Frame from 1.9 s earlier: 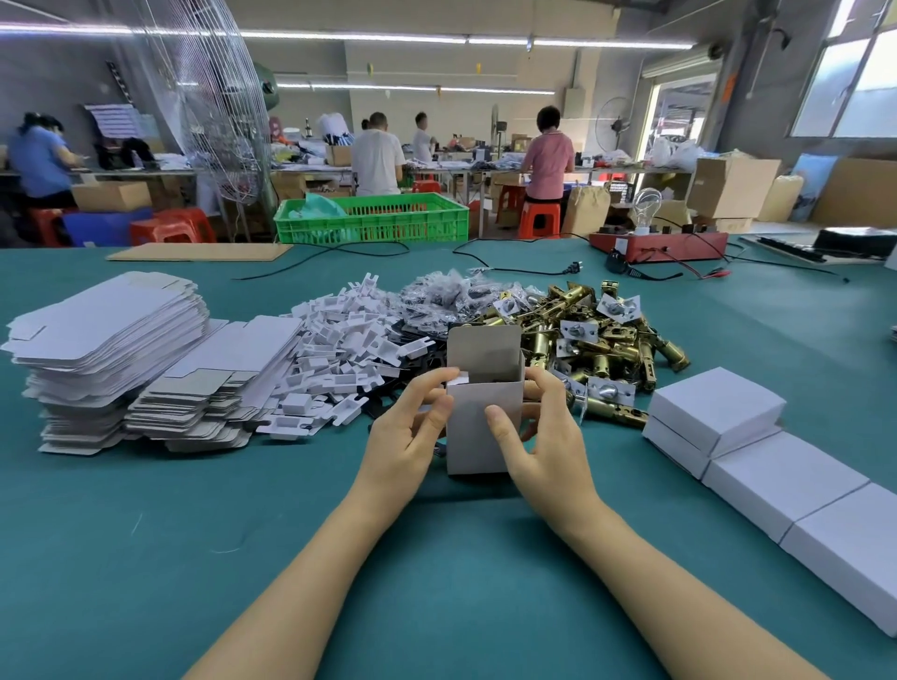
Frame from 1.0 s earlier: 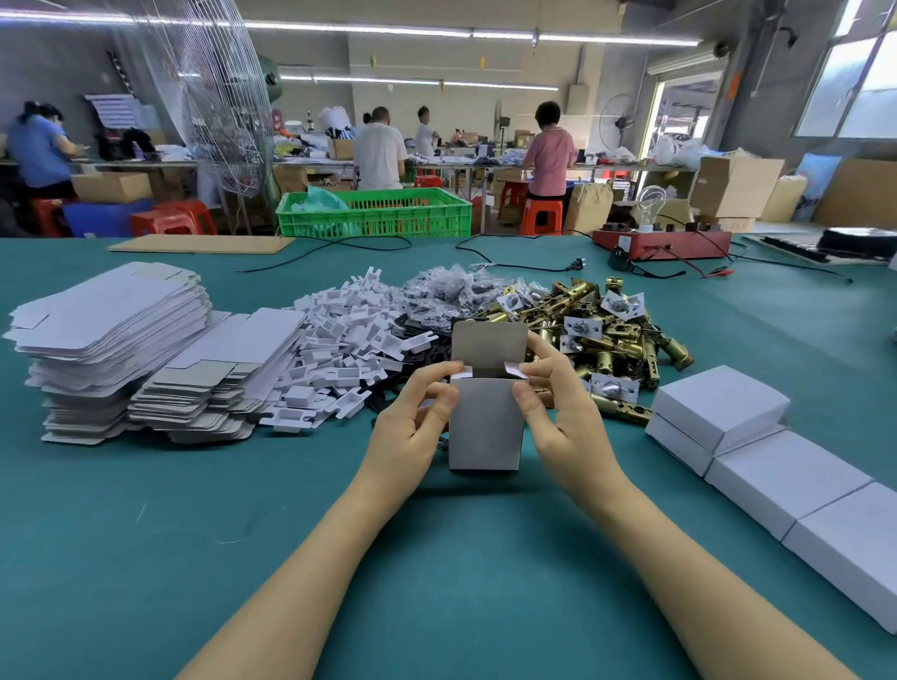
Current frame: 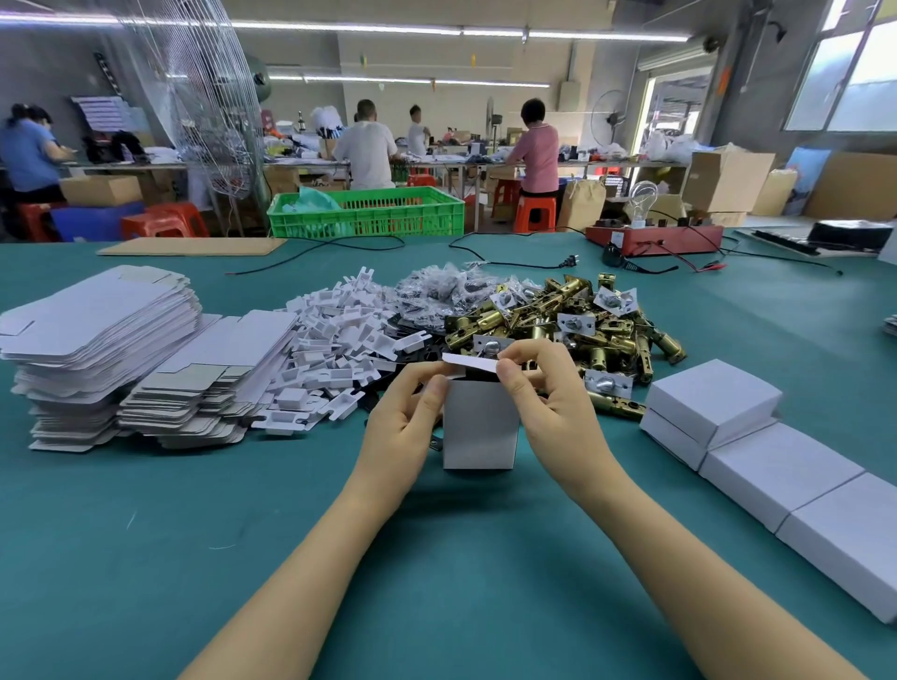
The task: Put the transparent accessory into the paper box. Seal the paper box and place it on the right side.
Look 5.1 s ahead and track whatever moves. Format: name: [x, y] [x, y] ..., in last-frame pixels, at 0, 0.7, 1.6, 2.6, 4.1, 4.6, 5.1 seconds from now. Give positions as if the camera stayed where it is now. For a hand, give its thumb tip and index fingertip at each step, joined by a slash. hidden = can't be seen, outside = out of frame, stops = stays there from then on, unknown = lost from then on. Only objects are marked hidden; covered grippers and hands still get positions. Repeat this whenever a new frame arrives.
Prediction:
small white paper box: [479, 416] [482, 415] [481, 418] [482, 411] [789, 441] [775, 447] [794, 450]
left hand: [447, 374]/[461, 368] [463, 365]/[465, 345] [457, 368]/[467, 366] [467, 414]/[461, 398] [457, 399]/[466, 427] [465, 408]/[467, 425] [464, 414]/[467, 425]
right hand: [498, 364]/[495, 364] [503, 364]/[497, 361] [502, 371]/[498, 370] [500, 386]/[519, 367] [768, 484]/[773, 384] [753, 482]/[762, 388] [652, 344]/[655, 329]

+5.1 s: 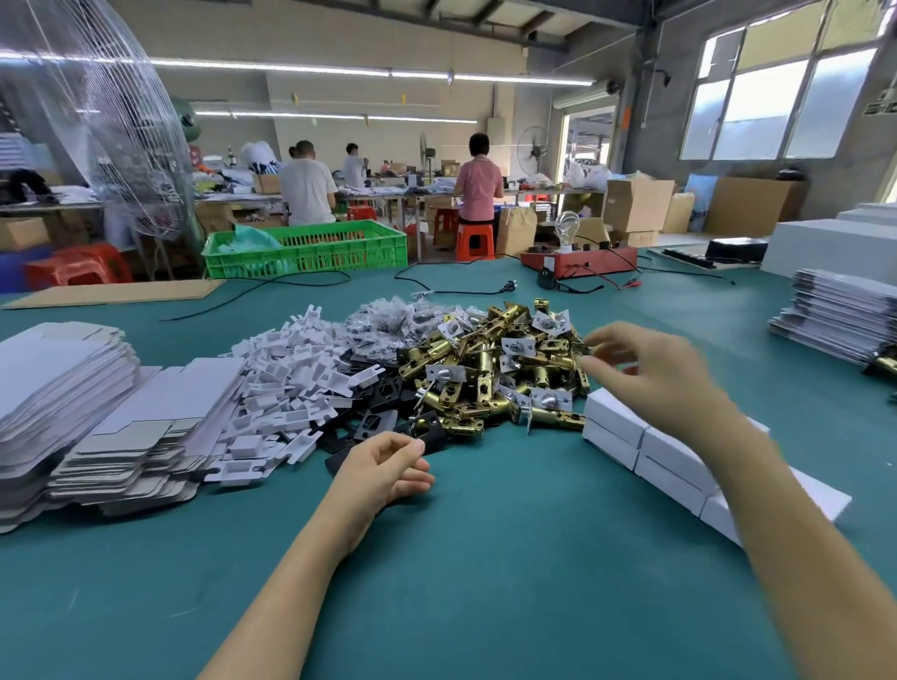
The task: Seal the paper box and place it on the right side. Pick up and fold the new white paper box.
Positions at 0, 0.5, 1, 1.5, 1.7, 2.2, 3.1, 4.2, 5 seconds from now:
white folding paper box: [168, 400] [168, 400] [168, 400] [188, 392] [193, 392] [250, 369] [470, 382] [430, 412] [413, 408]
left hand: [421, 443]/[425, 453] [410, 436]/[418, 446] [197, 361]/[197, 363] [201, 404]/[165, 418] [220, 403]/[168, 424] [176, 375]/[207, 411] [428, 444]/[409, 405] [386, 429]/[392, 424] [386, 431]/[399, 409]
right hand: [580, 362]/[581, 349] [472, 420]/[471, 427] [481, 411]/[475, 418] [487, 414]/[480, 422] [487, 414]/[480, 421] [489, 413]/[480, 420] [460, 393]/[450, 383] [443, 394]/[470, 393] [473, 403]/[460, 397]

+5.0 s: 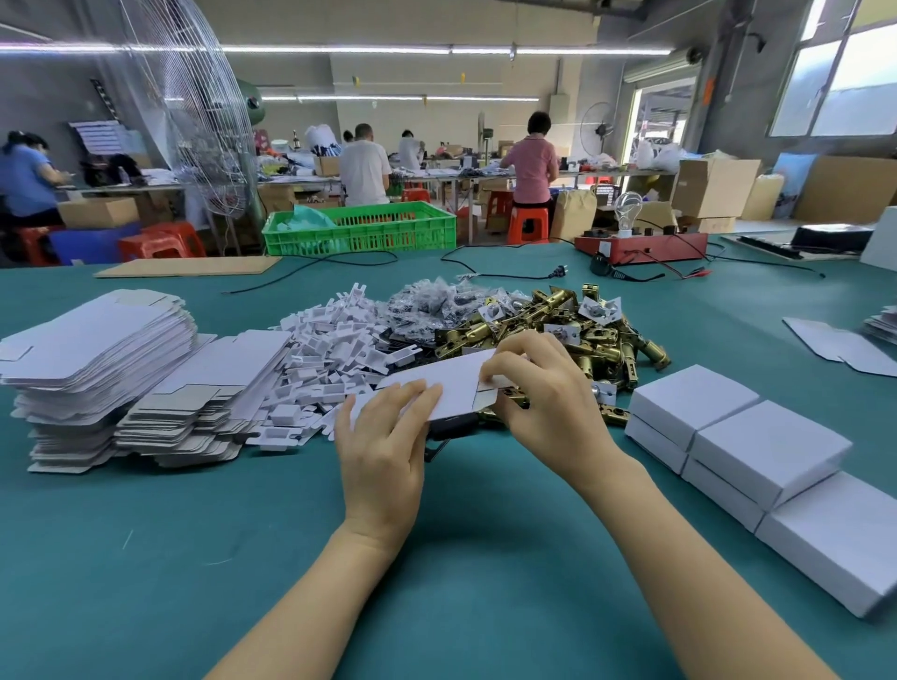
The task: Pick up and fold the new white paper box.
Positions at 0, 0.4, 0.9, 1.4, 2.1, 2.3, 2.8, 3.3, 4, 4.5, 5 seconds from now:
white folding paper box: [435, 388] [435, 390] [438, 397] [421, 412] [454, 405] [425, 391] [453, 406] [464, 409] [457, 401] [477, 395] [472, 400]
left hand: [416, 411]/[430, 390] [420, 422]/[433, 392] [438, 419]/[430, 371] [432, 457]/[398, 378] [492, 448]/[442, 370] [468, 406]/[419, 372] [443, 392]/[439, 371] [446, 402]/[447, 381] [439, 410]/[441, 394] [464, 410]/[461, 364] [473, 380]/[440, 317]
right hand: [506, 389]/[493, 382] [506, 392]/[481, 381] [481, 394]/[460, 390] [467, 398]/[453, 398] [496, 337]/[487, 367] [435, 399]/[445, 366] [471, 377]/[464, 351] [481, 371]/[469, 348] [470, 394]/[466, 389] [488, 350]/[487, 334] [490, 352]/[514, 320]

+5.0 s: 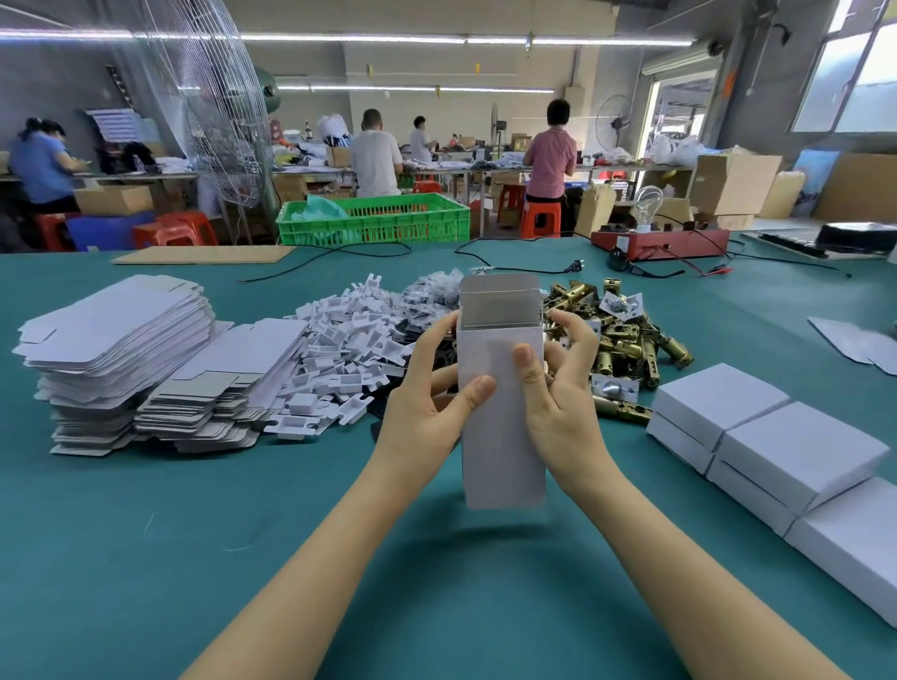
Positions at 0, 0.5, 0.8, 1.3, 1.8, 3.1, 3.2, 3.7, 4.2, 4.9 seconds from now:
white folding paper box: [502, 393] [506, 396] [505, 398] [505, 399] [509, 407] [505, 421] [504, 422] [494, 423] [478, 440] [484, 441]
left hand: [499, 373]/[467, 308] [485, 371]/[483, 329] [485, 376]/[484, 337] [487, 370]/[480, 336] [490, 382]/[485, 346] [485, 386]/[484, 345] [485, 385]/[484, 345] [479, 381]/[478, 339] [448, 338]/[457, 347] [452, 358]/[460, 357]
right hand: [518, 344]/[542, 312] [530, 345]/[547, 328] [529, 346]/[542, 329] [530, 345]/[534, 322] [538, 333]/[538, 350] [520, 331]/[518, 342] [523, 328]/[519, 339] [513, 340]/[506, 351] [488, 358]/[479, 351] [502, 356]/[490, 359]

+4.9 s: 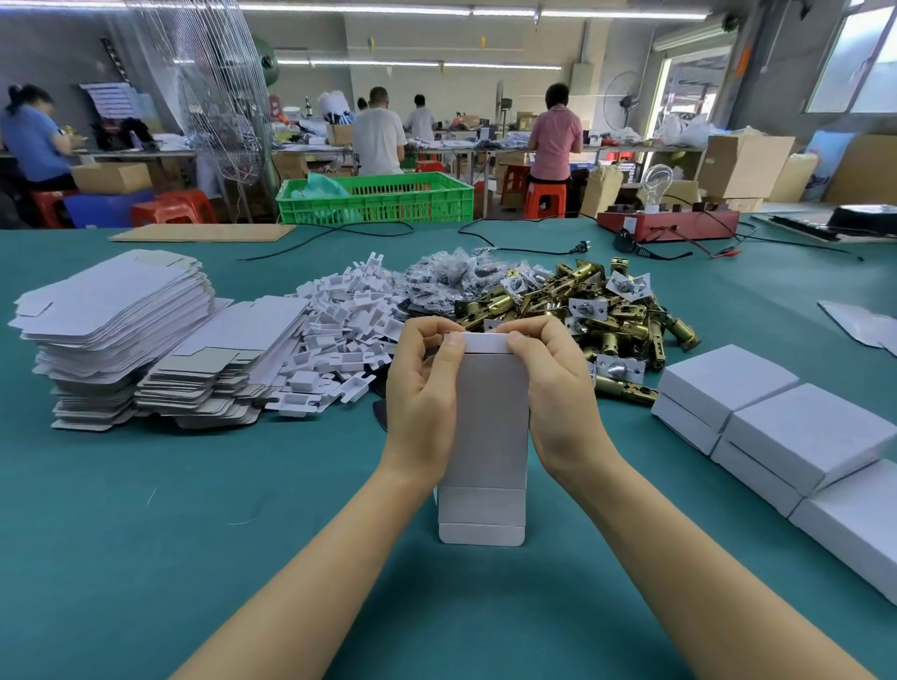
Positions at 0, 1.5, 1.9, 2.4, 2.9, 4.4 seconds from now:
white folding paper box: [488, 418] [490, 426] [496, 427] [502, 423] [508, 427] [479, 361]
left hand: [456, 333]/[465, 333] [456, 335]/[463, 344] [479, 345]/[479, 346] [472, 325]/[479, 344] [490, 331]/[492, 354] [444, 307]/[438, 288]
right hand: [508, 333]/[495, 335] [497, 343]/[498, 337] [500, 347]/[502, 339] [508, 319]/[508, 336] [517, 308]/[525, 352] [505, 324]/[526, 301]

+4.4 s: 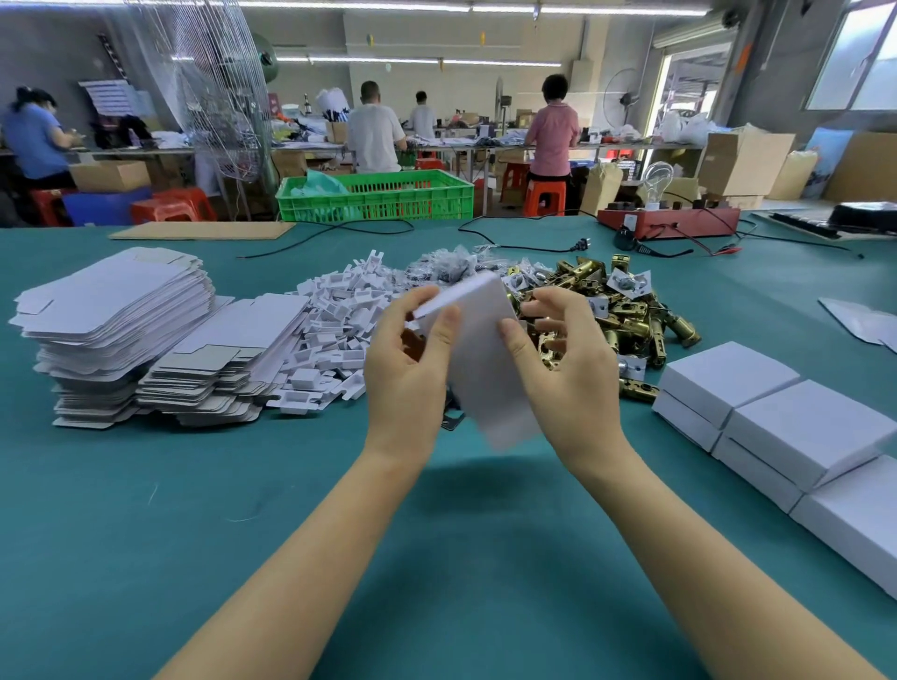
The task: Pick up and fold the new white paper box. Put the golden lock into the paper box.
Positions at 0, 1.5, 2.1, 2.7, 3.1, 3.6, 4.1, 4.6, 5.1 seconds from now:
white folding paper box: [481, 358] [462, 385] [446, 378] [467, 387] [467, 388] [465, 386] [462, 386] [466, 389] [469, 390]
golden lock latch: [636, 391] [636, 391] [636, 391] [607, 372] [604, 377] [606, 380] [583, 347] [573, 386] [617, 350]
left hand: [446, 304]/[440, 285] [475, 396]/[454, 363] [464, 389]/[436, 358] [476, 407]/[456, 374] [476, 404]/[457, 372] [475, 402]/[454, 369] [475, 400]/[453, 367] [477, 408]/[460, 367] [485, 409]/[472, 368]
right hand: [506, 321]/[528, 298] [498, 378]/[495, 365] [625, 402]/[630, 375] [617, 411]/[613, 385] [619, 404]/[611, 389] [618, 399]/[611, 384] [555, 363]/[560, 340] [552, 404]/[572, 387] [601, 327]/[606, 363]

